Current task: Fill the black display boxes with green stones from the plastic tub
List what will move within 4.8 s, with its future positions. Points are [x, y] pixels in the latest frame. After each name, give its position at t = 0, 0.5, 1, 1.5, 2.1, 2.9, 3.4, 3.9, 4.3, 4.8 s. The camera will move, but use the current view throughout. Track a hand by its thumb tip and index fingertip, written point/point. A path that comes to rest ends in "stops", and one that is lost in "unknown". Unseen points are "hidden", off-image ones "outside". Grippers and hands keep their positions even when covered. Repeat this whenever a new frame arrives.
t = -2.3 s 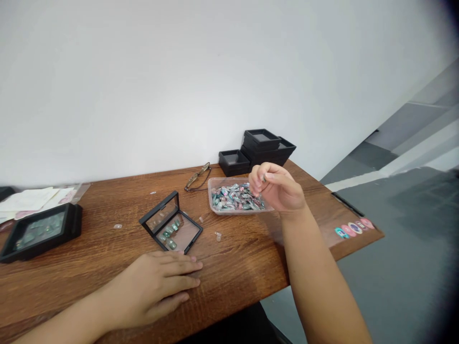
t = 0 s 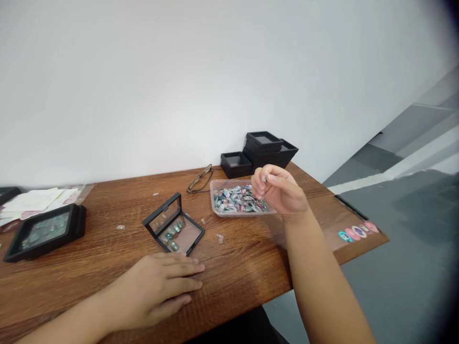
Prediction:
small green nail-shaped stone: [265, 179] [264, 183] [277, 190] [286, 198] [285, 197] [283, 197] [281, 197] [280, 197] [274, 196] [271, 193]
right hand: [266, 177]/[267, 185] [266, 185]/[270, 184] [279, 194]/[284, 193] [293, 204]/[296, 204] [292, 203]/[294, 201] [290, 199]/[289, 194] [285, 198]/[288, 194] [284, 199]/[288, 195] [276, 198]/[284, 195] [274, 195]/[281, 193]

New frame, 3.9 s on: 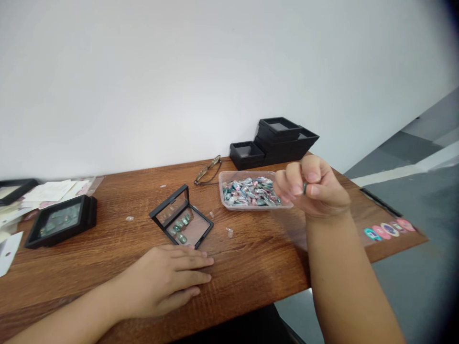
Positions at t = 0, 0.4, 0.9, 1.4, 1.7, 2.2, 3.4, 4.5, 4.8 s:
small green nail-shaped stone: [305, 188] [296, 187] [293, 184] [268, 186] [235, 194] [224, 186] [190, 233] [184, 229] [184, 229]
left hand: [198, 291]/[213, 280] [198, 291]/[214, 280] [199, 291]/[213, 281] [199, 292]/[212, 281] [199, 292]/[212, 280] [198, 294]/[210, 283] [198, 294]/[209, 283] [198, 294]/[209, 281] [195, 281]/[202, 275]
right hand: [309, 190]/[313, 186] [297, 190]/[307, 187] [295, 187]/[303, 184] [267, 191]/[270, 182] [233, 200]/[236, 189] [223, 189]/[224, 184] [193, 229]/[190, 236] [266, 178]/[269, 176] [273, 192]/[275, 187]

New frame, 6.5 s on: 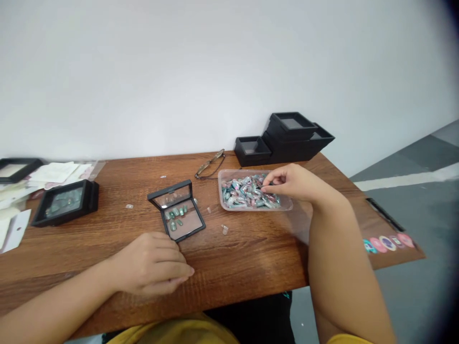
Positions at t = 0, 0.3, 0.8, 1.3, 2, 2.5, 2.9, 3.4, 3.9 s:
green nail-shaped stone: hidden [273, 179] [285, 172] [278, 175] [277, 177] [272, 178] [272, 179] [273, 181] [272, 184]
left hand: [182, 278]/[194, 275] [186, 285]/[195, 285] [188, 292]/[196, 293] [188, 286]/[195, 290] [187, 285]/[195, 289] stops
right hand: [262, 191]/[267, 191] [269, 182]/[276, 181] [284, 168]/[285, 173] [280, 176]/[281, 174] [279, 176]/[282, 173] [274, 180]/[286, 176] [272, 180]/[277, 171] [274, 179]/[265, 163] [274, 182]/[264, 163]

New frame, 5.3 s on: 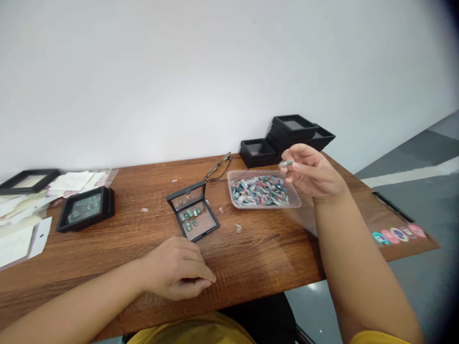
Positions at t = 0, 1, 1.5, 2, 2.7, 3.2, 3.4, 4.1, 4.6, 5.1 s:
green nail-shaped stone: [288, 163] [189, 231] [189, 234] [189, 234] [193, 232] [210, 224] [220, 237] [206, 210] [204, 222] [200, 222]
left hand: [208, 281]/[216, 284] [192, 234]/[187, 237] [193, 235]/[190, 237] [196, 237]/[189, 241] [194, 237]/[188, 239] [188, 246]/[199, 235] [201, 264]/[206, 256] [211, 283]/[211, 279] [212, 290]/[220, 280] [211, 289]/[219, 282]
right hand: [292, 166]/[291, 152] [194, 240]/[189, 231] [196, 244]/[193, 231] [189, 247]/[189, 235] [193, 242]/[184, 233] [207, 236]/[201, 222] [220, 253]/[213, 232] [208, 218]/[203, 212] [205, 223]/[205, 225] [202, 223]/[207, 226]

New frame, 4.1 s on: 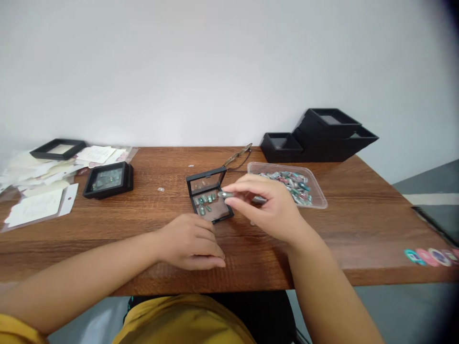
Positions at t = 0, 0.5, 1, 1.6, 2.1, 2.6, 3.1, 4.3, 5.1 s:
green nail-shaped stone: [226, 195] [217, 209] stops
long green nail-shaped stone: hidden hidden hidden hidden hidden hidden hidden [286, 173] [350, 171]
right hand: [228, 202]/[223, 196] [220, 210]/[219, 212] [216, 209]/[221, 213] [278, 170]/[279, 178] [286, 190]/[289, 190] [284, 185]/[284, 186] [279, 184]/[277, 180] [281, 171]/[285, 171] [351, 173]/[352, 169]

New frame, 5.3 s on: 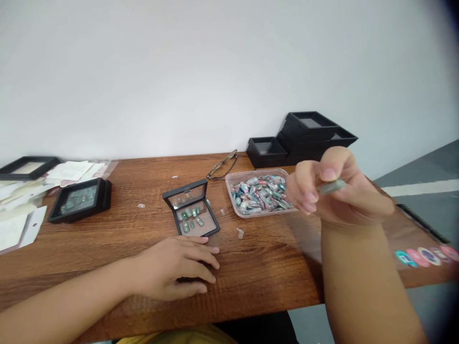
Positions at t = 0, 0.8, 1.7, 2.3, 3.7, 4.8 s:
long green nail-shaped stone: [332, 187] [365, 207] [358, 219] [355, 220] [311, 176] [333, 183]
right hand: [334, 188]/[334, 186] [360, 206]/[374, 205] [350, 213]/[366, 210] [350, 213]/[362, 213] [312, 172]/[309, 172] [343, 185]/[337, 181]

